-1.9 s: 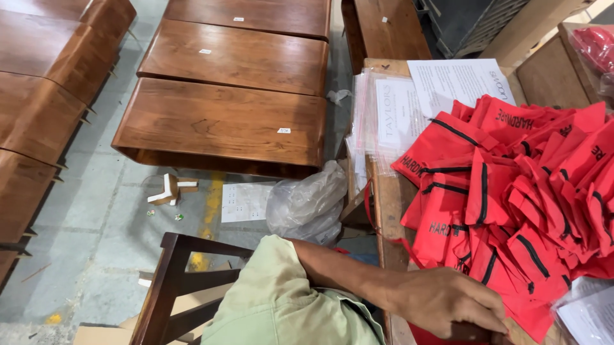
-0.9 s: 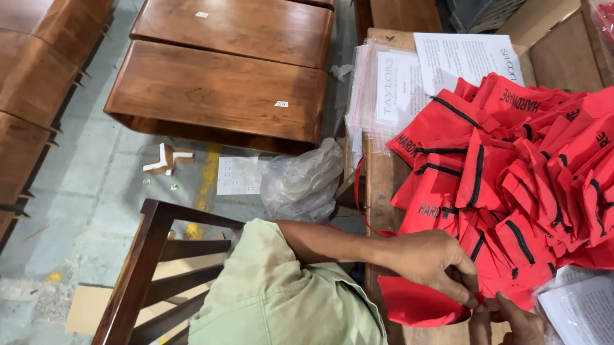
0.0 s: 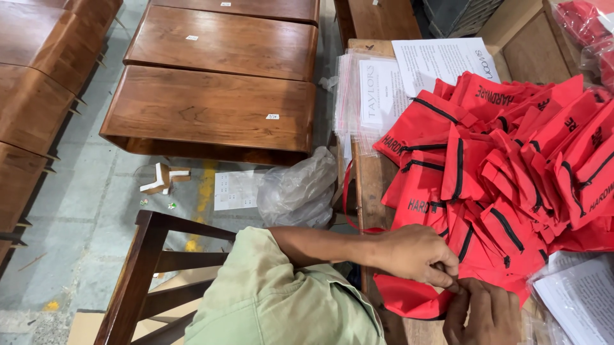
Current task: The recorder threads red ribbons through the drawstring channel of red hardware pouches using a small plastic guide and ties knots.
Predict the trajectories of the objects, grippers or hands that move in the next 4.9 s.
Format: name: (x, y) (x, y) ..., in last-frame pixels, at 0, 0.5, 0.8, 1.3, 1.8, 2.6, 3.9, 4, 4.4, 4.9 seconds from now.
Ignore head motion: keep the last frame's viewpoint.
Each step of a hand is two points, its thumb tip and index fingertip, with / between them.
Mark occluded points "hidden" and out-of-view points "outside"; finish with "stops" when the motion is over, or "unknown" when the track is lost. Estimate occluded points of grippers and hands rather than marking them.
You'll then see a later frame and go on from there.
red zippered hardware pouch: (411, 298) (422, 299) (415, 287) (415, 270) (421, 284) (425, 282) (462, 271) (464, 282) (465, 295) (460, 302)
long red ribbon: (350, 218) (364, 212) (363, 208) (388, 194) (390, 200) (390, 195) (398, 206) (397, 205) (400, 215) (407, 210)
left hand: (449, 290)/(445, 283) (456, 288)/(464, 281) (466, 277)/(470, 276) (462, 263)/(462, 268) (463, 276)/(463, 276) (456, 265)/(456, 263) (456, 284)/(467, 278) (459, 283)/(462, 279) (477, 291)/(485, 287) (477, 292)/(484, 286)
right hand: (467, 286)/(467, 281) (476, 288)/(477, 282) (479, 281)/(492, 273) (476, 280)/(489, 278) (486, 292)/(496, 290) (487, 289)/(493, 287) (504, 312)/(499, 313) (507, 314)/(501, 311) (477, 311)/(477, 311) (493, 303)/(514, 290)

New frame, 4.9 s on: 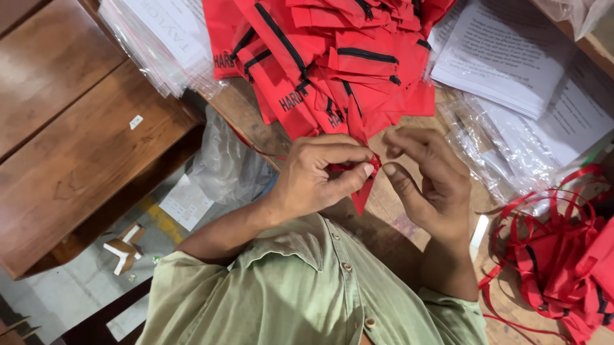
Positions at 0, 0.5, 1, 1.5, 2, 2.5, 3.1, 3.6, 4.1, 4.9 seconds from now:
red zippered hardware pouch: (360, 187) (365, 186) (365, 184) (352, 189) (344, 174) (350, 169) (380, 151) (368, 209) (438, 170) (543, 141)
long red ribbon: (251, 149) (253, 149) (251, 153) (258, 149) (257, 149) (250, 143) (249, 154) (262, 163) (292, 126) (379, 175)
small flat white blade tool: (478, 237) (478, 237) (478, 237) (478, 237) (478, 237) (478, 237) (478, 237) hidden hidden (498, 215)
left hand: (367, 167)/(369, 155) (359, 162)/(360, 153) (357, 167)/(353, 158) (356, 165)/(358, 152) (354, 151)/(362, 152) (358, 155)/(362, 151) (365, 162)/(368, 155) (368, 194)/(374, 179) (391, 177)/(395, 168) (378, 177)/(378, 172)
right hand: (388, 163)/(393, 138) (380, 161)/(387, 140) (372, 168)/(369, 151) (369, 159)/(372, 149) (375, 152)/(387, 145) (398, 153)/(403, 148) (370, 191)/(390, 167) (392, 198)/(399, 192) (497, 177)/(496, 162) (501, 229)/(509, 234)

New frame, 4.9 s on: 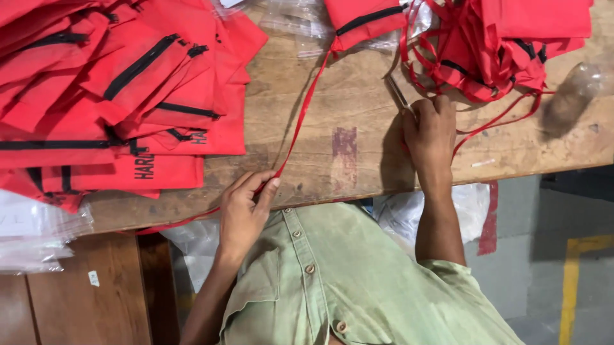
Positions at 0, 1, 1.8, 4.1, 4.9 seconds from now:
long red ribbon: (276, 175) (214, 192) (203, 200) (148, 282) (154, 239)
small flat white blade tool: (398, 94) (328, 182) (368, 218) (350, 127) (350, 127)
left hand: (276, 179)/(274, 172) (296, 175)/(302, 129) (302, 147)/(307, 140) (234, 212)/(224, 194) (266, 187)/(260, 168)
right hand: (406, 111)/(415, 110) (329, 180)/(317, 183) (370, 217)/(369, 216) unknown

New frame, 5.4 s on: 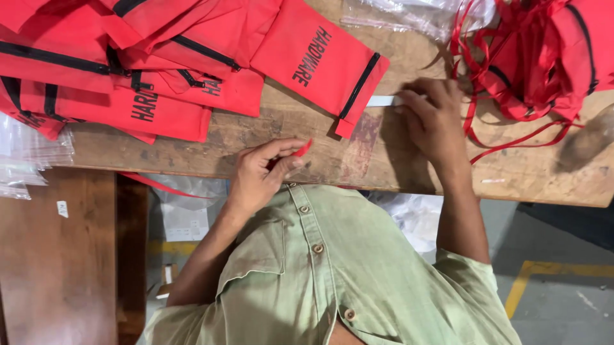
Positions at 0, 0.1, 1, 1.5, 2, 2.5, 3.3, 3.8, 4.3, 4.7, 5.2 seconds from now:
red zippered hardware pouch: (319, 62) (319, 62) (319, 62) (324, 58) (314, 66) (318, 67) (316, 71) (327, 78) (325, 80) (327, 81) (313, 105)
long red ribbon: (173, 190) (189, 184) (340, 168) (337, 171) (328, 180) (325, 179) (318, 181) (321, 183) (319, 181) (319, 184) (201, 227)
small flat white blade tool: (386, 101) (405, 99) (455, 79) stops
left hand: (300, 159)/(299, 141) (307, 159)/(308, 145) (347, 133)/(342, 108) (324, 134)/(328, 124) (316, 131)/(321, 126) (312, 133)/(324, 128) (320, 144)/(322, 133) (315, 133)/(318, 123) (308, 138)/(305, 130) (317, 156)/(306, 135) (304, 182)/(310, 175)
right hand: (407, 108)/(402, 95) (425, 113)/(426, 100) (406, 142)/(397, 143) (386, 143)/(374, 148) (342, 149)/(334, 160) (334, 144)/(328, 157) (339, 153)/(330, 157) (337, 148)/(336, 161) (331, 160)/(347, 144) (327, 144)/(326, 141) (318, 152)/(314, 140)

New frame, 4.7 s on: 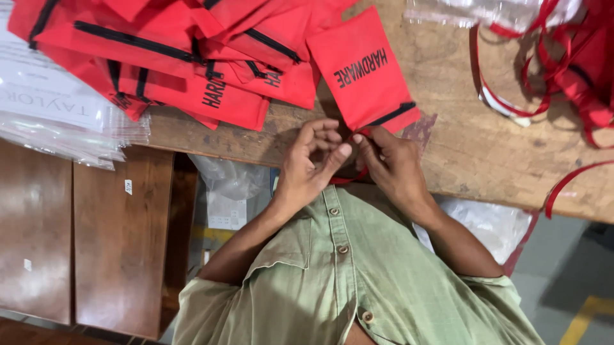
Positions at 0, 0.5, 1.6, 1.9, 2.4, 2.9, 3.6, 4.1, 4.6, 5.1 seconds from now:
red zippered hardware pouch: (365, 75) (346, 96) (310, 178) (311, 191) (317, 251) (306, 174) (316, 202) (306, 223) (288, 180) (282, 208)
long red ribbon: (345, 179) (231, 205) (211, 217) (190, 259) (188, 278) (179, 275) (155, 256) (149, 273) (130, 263) (118, 261)
left hand: (347, 150)/(338, 129) (331, 175)/(338, 169) (288, 193)/(294, 172) (287, 201)/(288, 176) (306, 250)/(296, 236) (274, 208)/(258, 200) (267, 215)/(266, 221) (273, 225)/(251, 217) (233, 186)/(248, 174) (241, 190)/(252, 166)
right hand: (358, 139)/(359, 136) (346, 146)/(344, 133) (321, 170)/(313, 169) (321, 179)/(297, 186) (306, 179)/(290, 195) (300, 152)/(287, 159) (301, 124)/(295, 129) (286, 164)/(281, 150) (264, 153)/(253, 157) (267, 152)/(264, 161)

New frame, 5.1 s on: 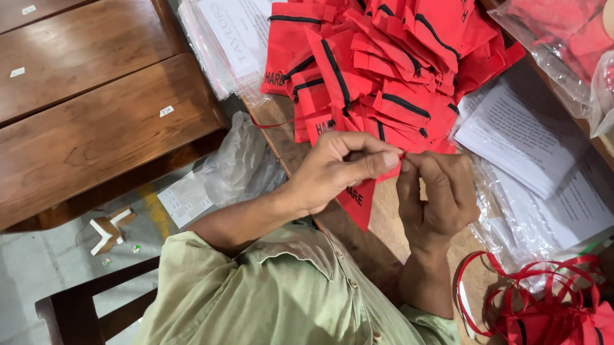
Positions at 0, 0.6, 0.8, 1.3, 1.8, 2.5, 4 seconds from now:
red zippered hardware pouch: (360, 196) (369, 193) (342, 214) (384, 192) (358, 221) (350, 206) (374, 187)
long red ribbon: (269, 126) (244, 120) (243, 126) (241, 164) (267, 152) (255, 165) (269, 161)
left hand: (385, 158)/(394, 156) (380, 137)/(397, 141) (388, 162)/(403, 156) (384, 187)/(389, 170) (373, 186)/(395, 172) (386, 165)/(385, 151) (371, 144)/(379, 151)
right hand: (410, 156)/(416, 156) (395, 168)/(398, 171) (403, 167)/(406, 175) (400, 166)/(405, 162) (416, 164)/(407, 163) (385, 170)/(390, 147) (388, 157)/(398, 148)

